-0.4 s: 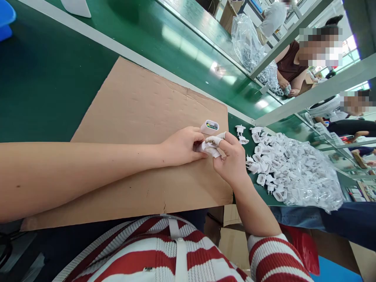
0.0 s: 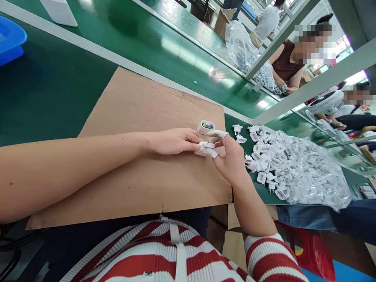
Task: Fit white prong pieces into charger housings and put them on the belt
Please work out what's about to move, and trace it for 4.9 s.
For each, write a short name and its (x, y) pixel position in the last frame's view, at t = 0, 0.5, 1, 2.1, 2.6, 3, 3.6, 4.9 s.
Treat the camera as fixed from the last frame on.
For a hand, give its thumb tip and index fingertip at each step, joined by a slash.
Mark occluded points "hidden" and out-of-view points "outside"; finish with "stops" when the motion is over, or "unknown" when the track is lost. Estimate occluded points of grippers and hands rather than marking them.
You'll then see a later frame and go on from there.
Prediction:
white charger housing: (201, 150) (216, 155) (184, 63) (116, 25) stops
white prong piece: (206, 145) (220, 152) (185, 54) (109, 7) stops
white charger housing: (206, 127) (206, 127) (206, 127) (203, 139) (200, 138) (199, 139) (212, 141) (181, 69)
white prong piece: (241, 139) (241, 139) (240, 134) (210, 137) (205, 135) (204, 135) (214, 135) (182, 60)
left hand: (205, 148)/(205, 155) (207, 163)/(205, 158) (191, 70)/(174, 66) (210, 147)/(205, 142) (207, 146)/(203, 144) (206, 146)/(202, 143) (212, 142)/(210, 142) (180, 77)/(173, 66)
right hand: (210, 149)/(209, 136) (214, 142)/(219, 125) (236, 138)/(237, 129) (216, 141)/(208, 132) (214, 138)/(209, 131) (216, 140)/(207, 133) (211, 141)/(207, 128) (234, 135)/(233, 122)

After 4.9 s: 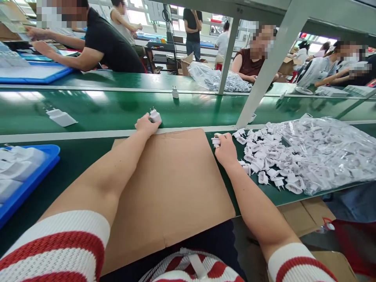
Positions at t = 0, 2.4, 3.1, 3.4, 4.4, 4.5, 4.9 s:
white charger housing: (156, 118) (49, 127) stops
white prong piece: (153, 113) (38, 121) stops
white prong piece: (216, 142) (182, 160) (175, 157) (178, 154) (186, 163) (184, 162) (192, 145)
white charger housing: hidden (164, 137) (164, 137) (164, 137) (164, 137) (175, 122) (155, 152)
left hand: (161, 122)/(154, 117) (185, 159)/(192, 158) (176, 152)/(184, 157) (180, 156)/(184, 152) (183, 126)/(177, 118) (186, 124)/(180, 117) (181, 146)/(180, 141)

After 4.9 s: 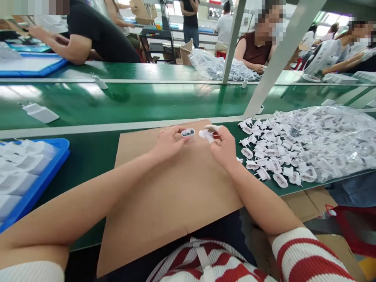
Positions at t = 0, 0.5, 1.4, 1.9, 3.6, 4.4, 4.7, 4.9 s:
white prong piece: (203, 135) (172, 159) (171, 158) (164, 160) (146, 104) (119, 108) stops
white charger housing: (188, 134) (170, 162) (169, 162) (167, 163) (150, 110) (125, 114) stops
white charger housing: (260, 110) (260, 110) (260, 110) (260, 110) (260, 110) (193, 125) (191, 158) (189, 159)
white prong piece: (239, 161) (239, 161) (239, 161) (239, 161) (213, 146) (206, 144) (199, 148) (189, 153)
left hand: (190, 136)/(188, 132) (192, 161)/(190, 159) (191, 161)/(189, 160) (191, 161)/(189, 160) (162, 105)/(145, 103) (194, 128)/(194, 124) (196, 164)/(197, 154) (197, 163)/(195, 158)
right hand: (205, 136)/(203, 130) (197, 155)/(184, 151) (196, 154)/(184, 150) (195, 153)/(182, 148) (211, 147)/(214, 140) (208, 145)/(207, 135) (199, 150)/(202, 137) (196, 152)/(192, 143)

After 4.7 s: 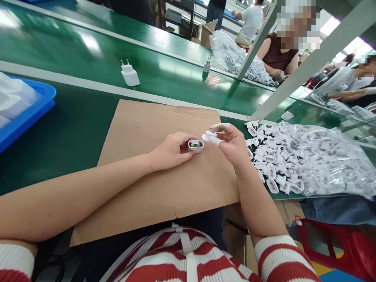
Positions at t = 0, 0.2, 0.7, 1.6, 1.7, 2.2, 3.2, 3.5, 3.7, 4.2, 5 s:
white charger housing: (196, 145) (182, 145) (168, 144) (161, 145) (160, 145) (159, 145) (154, 131) (168, 77) (162, 79) (150, 67) (150, 67)
white prong piece: (207, 136) (179, 138) (159, 140) (146, 141) (146, 142) (149, 142) (163, 127) (168, 71) (160, 71) (145, 56) (145, 56)
white prong piece: hidden hidden hidden hidden hidden hidden hidden hidden hidden (234, 128) (208, 140)
left hand: (197, 152)/(199, 143) (198, 152)/(197, 146) (197, 151)/(195, 149) (197, 151)/(191, 152) (196, 151)/(191, 152) (196, 151)/(192, 151) (193, 137)/(193, 134) (167, 90)/(162, 88) (159, 87)/(149, 81) (187, 126)/(182, 110) (202, 111)/(201, 105)
right hand: (206, 139)/(210, 127) (201, 140)/(199, 130) (201, 143)/(190, 138) (200, 142)/(189, 136) (199, 142)/(189, 137) (200, 142)/(189, 137) (195, 141)/(204, 118) (197, 141)/(196, 129) (218, 133)/(225, 122) (235, 132)/(231, 126) (204, 148)/(208, 137)

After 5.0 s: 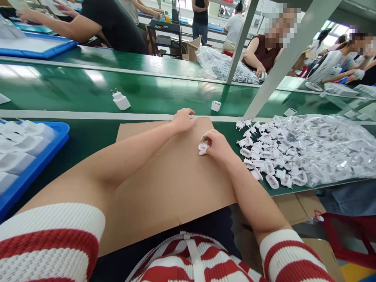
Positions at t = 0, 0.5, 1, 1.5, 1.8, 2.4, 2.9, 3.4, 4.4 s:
white charger housing: (216, 106) (208, 107) (189, 146) (176, 155) (177, 155) (174, 156) (175, 159) (172, 158) (168, 149)
white prong piece: (203, 146) (203, 140) (199, 139) (177, 153) (174, 152) (174, 153) (180, 152) (182, 151) (175, 147)
left hand: (195, 120)/(194, 115) (210, 109)/(207, 103) (192, 147)/(187, 142) (190, 157)/(189, 155) (191, 157)/(190, 155) (190, 157)/(187, 157) (189, 156)/(190, 155) (186, 153)/(192, 150) (178, 156)/(185, 142)
right hand: (201, 154)/(202, 143) (200, 143)/(199, 136) (200, 139)/(198, 132) (193, 149)/(184, 146) (193, 148)/(184, 145) (197, 150)/(185, 151) (197, 150)/(186, 147) (196, 150)/(183, 140) (189, 151)/(185, 141)

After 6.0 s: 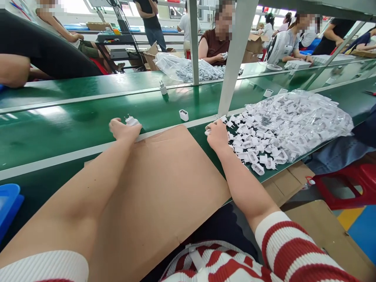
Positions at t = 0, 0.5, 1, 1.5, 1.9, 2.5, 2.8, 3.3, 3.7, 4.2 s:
white charger housing: (135, 125) (14, 163) (14, 163) (14, 163) (14, 163) (14, 163) (14, 163) (14, 163) (14, 163) hidden
white prong piece: (130, 120) outside outside outside outside outside outside outside outside hidden
white charger housing: (183, 115) (174, 115) (159, 160) (154, 174) (153, 175) (152, 176) (152, 176) (155, 175) (165, 171) (170, 169)
white prong piece: (209, 130) (190, 135) (180, 145) (165, 164) (165, 166) (169, 164) (168, 164) (167, 163) (166, 162) (163, 162)
white prong piece: hidden hidden (214, 135) (214, 135) (214, 135) (214, 135) (214, 135) (205, 138) (197, 141) (185, 143)
left hand: (142, 122)/(126, 121) (183, 117)/(175, 111) (172, 160)/(170, 150) (173, 171)/(171, 166) (171, 171)/(170, 169) (172, 170)/(169, 170) (172, 170)/(170, 169) (172, 173)/(168, 158) (170, 171)/(167, 164) (168, 170)/(163, 159)
right hand: (210, 133)/(205, 130) (195, 133)/(190, 131) (179, 148)/(177, 140) (175, 162)/(163, 160) (173, 164)/(161, 162) (178, 163)/(168, 164) (176, 166)/(162, 161) (203, 136)/(203, 123) (200, 141)/(195, 136) (184, 147)/(177, 139)

